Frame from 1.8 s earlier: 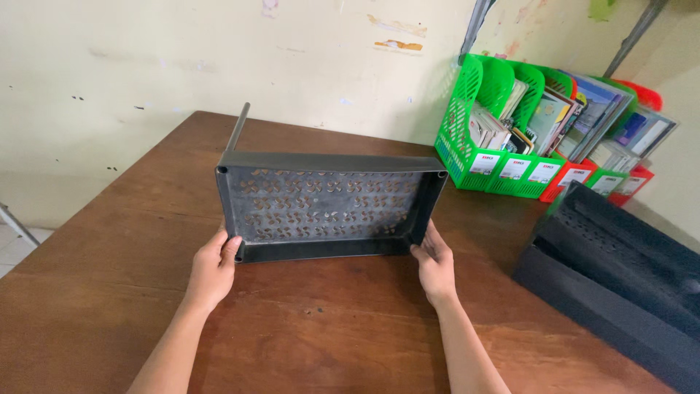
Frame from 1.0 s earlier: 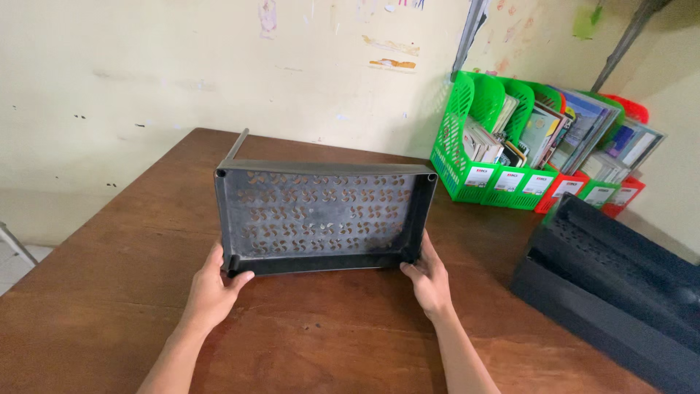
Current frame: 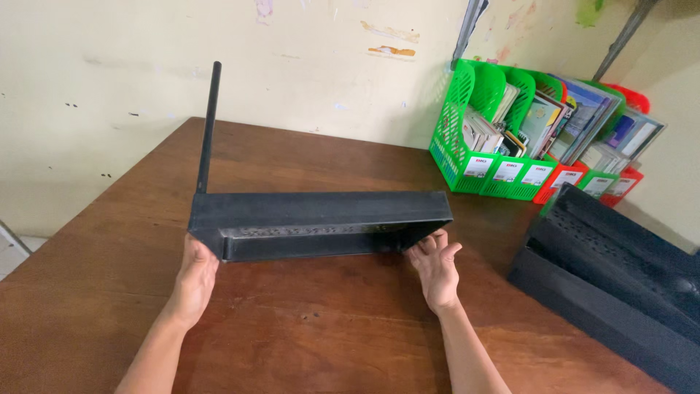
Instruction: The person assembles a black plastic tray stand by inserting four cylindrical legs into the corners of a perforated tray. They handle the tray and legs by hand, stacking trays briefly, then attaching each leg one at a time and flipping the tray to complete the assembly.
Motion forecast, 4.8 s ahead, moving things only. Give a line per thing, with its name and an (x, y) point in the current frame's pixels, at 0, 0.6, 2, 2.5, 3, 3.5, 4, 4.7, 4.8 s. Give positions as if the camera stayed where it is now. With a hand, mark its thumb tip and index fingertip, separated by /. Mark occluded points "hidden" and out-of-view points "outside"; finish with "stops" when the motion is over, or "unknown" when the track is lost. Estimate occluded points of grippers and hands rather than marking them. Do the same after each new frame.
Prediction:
black perforated plastic tray: (319, 223) (323, 242) (314, 230) (305, 220) stops
black cylindrical leg: (209, 128) (204, 155) (204, 187) (207, 193) stops
left hand: (188, 246)/(218, 227) (216, 246)/(219, 227) (227, 249)/(216, 242) (309, 286)/(305, 254) (439, 315)/(446, 278) (603, 307)/(616, 275) (627, 252)/(620, 242) (587, 246)/(596, 240) (594, 242)/(600, 239)
right hand: (459, 244)/(424, 229) (438, 243)/(417, 225) (401, 249)/(403, 236) (397, 258)/(406, 240) (456, 312)/(465, 277) (662, 301)/(676, 277) (666, 259)/(658, 251) (641, 276)/(639, 265) (646, 277)/(640, 264)

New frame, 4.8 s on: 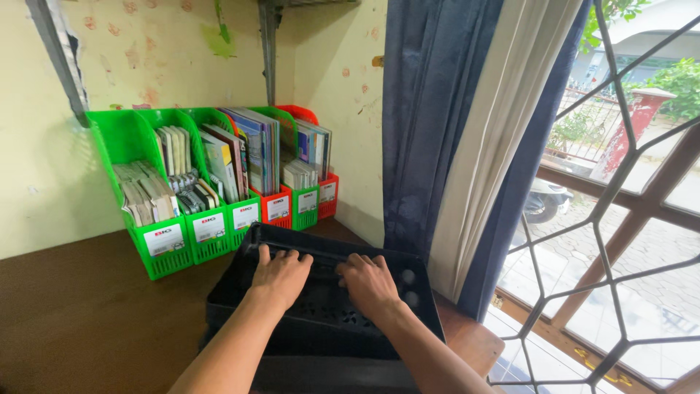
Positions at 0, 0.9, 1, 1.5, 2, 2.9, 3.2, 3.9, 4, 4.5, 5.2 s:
black cylindrical leg: (324, 269) (11, 384) outside outside outside outside outside outside outside outside outside
left hand: (298, 270)/(305, 261) outside outside unknown
right hand: (348, 283)/(340, 272) (124, 353)/(111, 332) outside/(38, 377) outside outside outside outside outside outside outside outside

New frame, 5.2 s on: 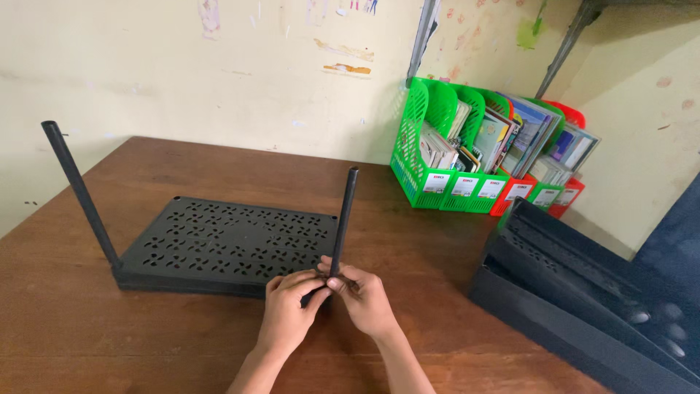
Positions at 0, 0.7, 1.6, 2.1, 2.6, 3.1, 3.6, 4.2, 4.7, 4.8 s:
black cylindrical leg: hidden hidden hidden hidden (577, 270) (587, 272) (543, 248) (410, 260) (350, 269) (366, 269)
left hand: (328, 292)/(324, 282) (323, 296)/(319, 282) (494, 332)/(502, 300) (590, 278)/(583, 267) (538, 268)/(544, 244) (543, 258)/(550, 257) (490, 254)/(504, 245) (338, 289)/(349, 270) (293, 283)/(298, 266) (300, 285)/(293, 258)
right hand: (331, 280)/(326, 268) (325, 282)/(326, 271) (532, 316)/(531, 301) (622, 300)/(625, 290) (617, 318)/(612, 293) (633, 293)/(630, 283) (624, 267)/(650, 236) (411, 269)/(411, 245) (346, 271)/(333, 272) (367, 265)/(351, 265)

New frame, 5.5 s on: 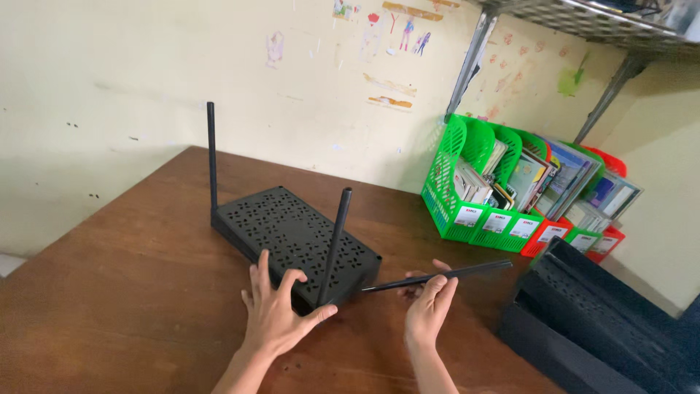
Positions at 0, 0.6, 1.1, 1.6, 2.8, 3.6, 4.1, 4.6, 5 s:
black perforated plastic tray: (295, 240) (307, 238) (304, 232) (314, 240) (315, 241) (315, 237) (317, 244) stops
black cylindrical leg: (212, 155) (293, 140) (316, 144) stops
black cylindrical leg: (335, 246) (250, 214) (250, 201) stops
black cylindrical leg: (437, 276) (432, 265) (386, 246) (379, 242) (355, 240) (354, 242) (361, 241) stops
left hand: (333, 310)/(304, 277) (260, 268)/(230, 248) (335, 305)/(336, 282) (336, 315)/(337, 290) (338, 312)/(332, 283) (334, 312)/(332, 278) (343, 309)/(332, 263) (431, 356)/(436, 322) (564, 350)/(573, 320)
right hand: (440, 275)/(434, 264) (407, 274)/(399, 272) (361, 283)/(358, 277) (345, 290)/(347, 274) (333, 298)/(350, 303) (326, 305)/(344, 285) (341, 292)/(356, 278) (456, 328)/(458, 312) (606, 357)/(611, 341)

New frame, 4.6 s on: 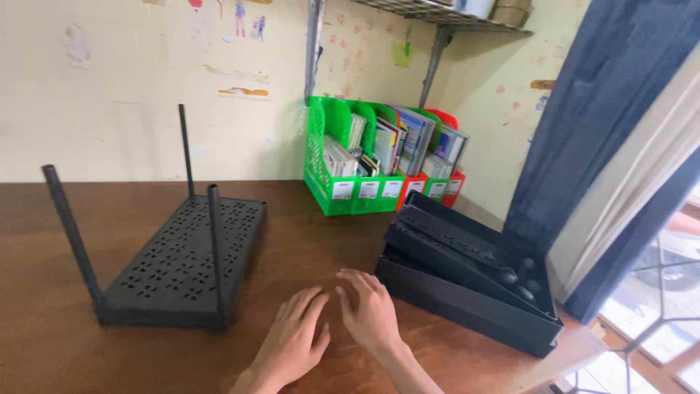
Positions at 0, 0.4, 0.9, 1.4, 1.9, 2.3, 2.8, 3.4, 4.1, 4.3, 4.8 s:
black perforated plastic tray: (188, 260) (188, 260) (188, 260) (188, 260) (188, 260) (188, 260) (188, 260) (191, 264) (157, 279) (150, 282) (148, 264)
black cylindrical leg: (187, 151) (187, 151) (187, 151) (187, 151) (187, 151) (187, 151) (187, 151) (212, 155) (191, 179) stops
black cylindrical leg: (74, 232) (74, 232) (74, 232) (74, 232) (74, 232) (74, 232) (74, 232) (7, 209) outside stops
black cylindrical leg: (218, 250) (218, 250) (218, 250) (218, 250) (218, 250) (218, 250) (218, 250) (69, 272) outside stops
black cylindrical leg: hidden hidden (479, 246) (466, 245) (441, 208) (346, 210) (303, 265) (297, 247) (243, 249) (243, 235) (283, 209)
left hand: (327, 323)/(324, 291) (426, 275)/(428, 248) (460, 241)/(454, 240) (441, 241)/(445, 236) (413, 210)/(405, 203) (302, 244)/(299, 236) (234, 300)/(196, 278) (134, 329)/(132, 324) (231, 313)/(230, 273) (242, 306)/(236, 270) (251, 303)/(249, 289)
right hand: (341, 290)/(341, 275) (454, 269)/(455, 255) (497, 256)/(493, 245) (491, 260)/(482, 249) (467, 216)/(465, 207) (360, 224)/(395, 200) (289, 269)/(276, 270) (273, 273)/(266, 276) (250, 287)/(247, 266) (248, 287)/(247, 265) (254, 269)/(255, 259)

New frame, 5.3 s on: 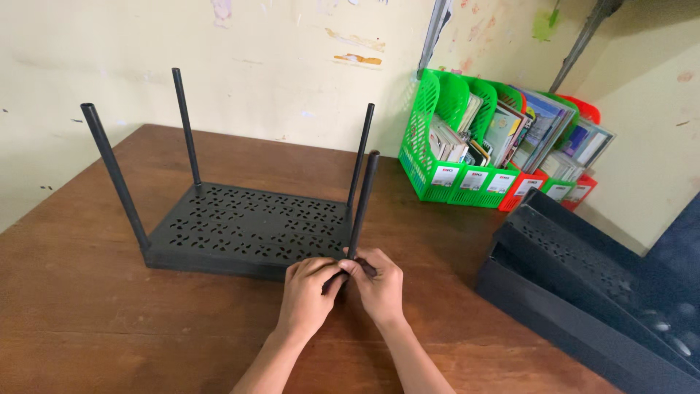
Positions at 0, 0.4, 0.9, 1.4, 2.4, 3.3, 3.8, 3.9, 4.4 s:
black perforated plastic tray: (254, 230) (255, 229) (256, 229) (254, 230) (252, 230) (257, 229) (259, 223) (262, 219) (264, 219)
black cylindrical leg: (360, 155) (360, 155) (360, 155) (360, 155) (360, 155) (355, 159) (358, 152) (358, 150) (367, 129)
black cylindrical leg: (187, 127) (187, 127) (187, 127) (187, 127) (187, 127) (175, 131) (185, 127) (182, 128) (104, 108)
black cylindrical leg: (117, 175) (117, 175) (117, 175) (117, 175) (117, 175) (101, 182) (125, 131) (126, 121) hidden
black cylindrical leg: (363, 208) (368, 206) (366, 208) (368, 207) (364, 208) (362, 206) (378, 170) (381, 158) hidden
left hand: (342, 278)/(339, 268) (343, 276)/(340, 269) (341, 277)/(340, 267) (341, 277)/(331, 261) (339, 287)/(339, 263) (180, 250)/(103, 245) (178, 262)/(133, 227) (175, 256)/(133, 218) (131, 208)/(92, 136)
right hand: (343, 260)/(349, 249) (340, 261)/(355, 265) (342, 265)/(347, 258) (338, 265)/(350, 265) (346, 265)/(348, 261) (335, 286)/(344, 247) (355, 262)/(370, 234) (360, 256)/(376, 230) (410, 223)/(416, 184)

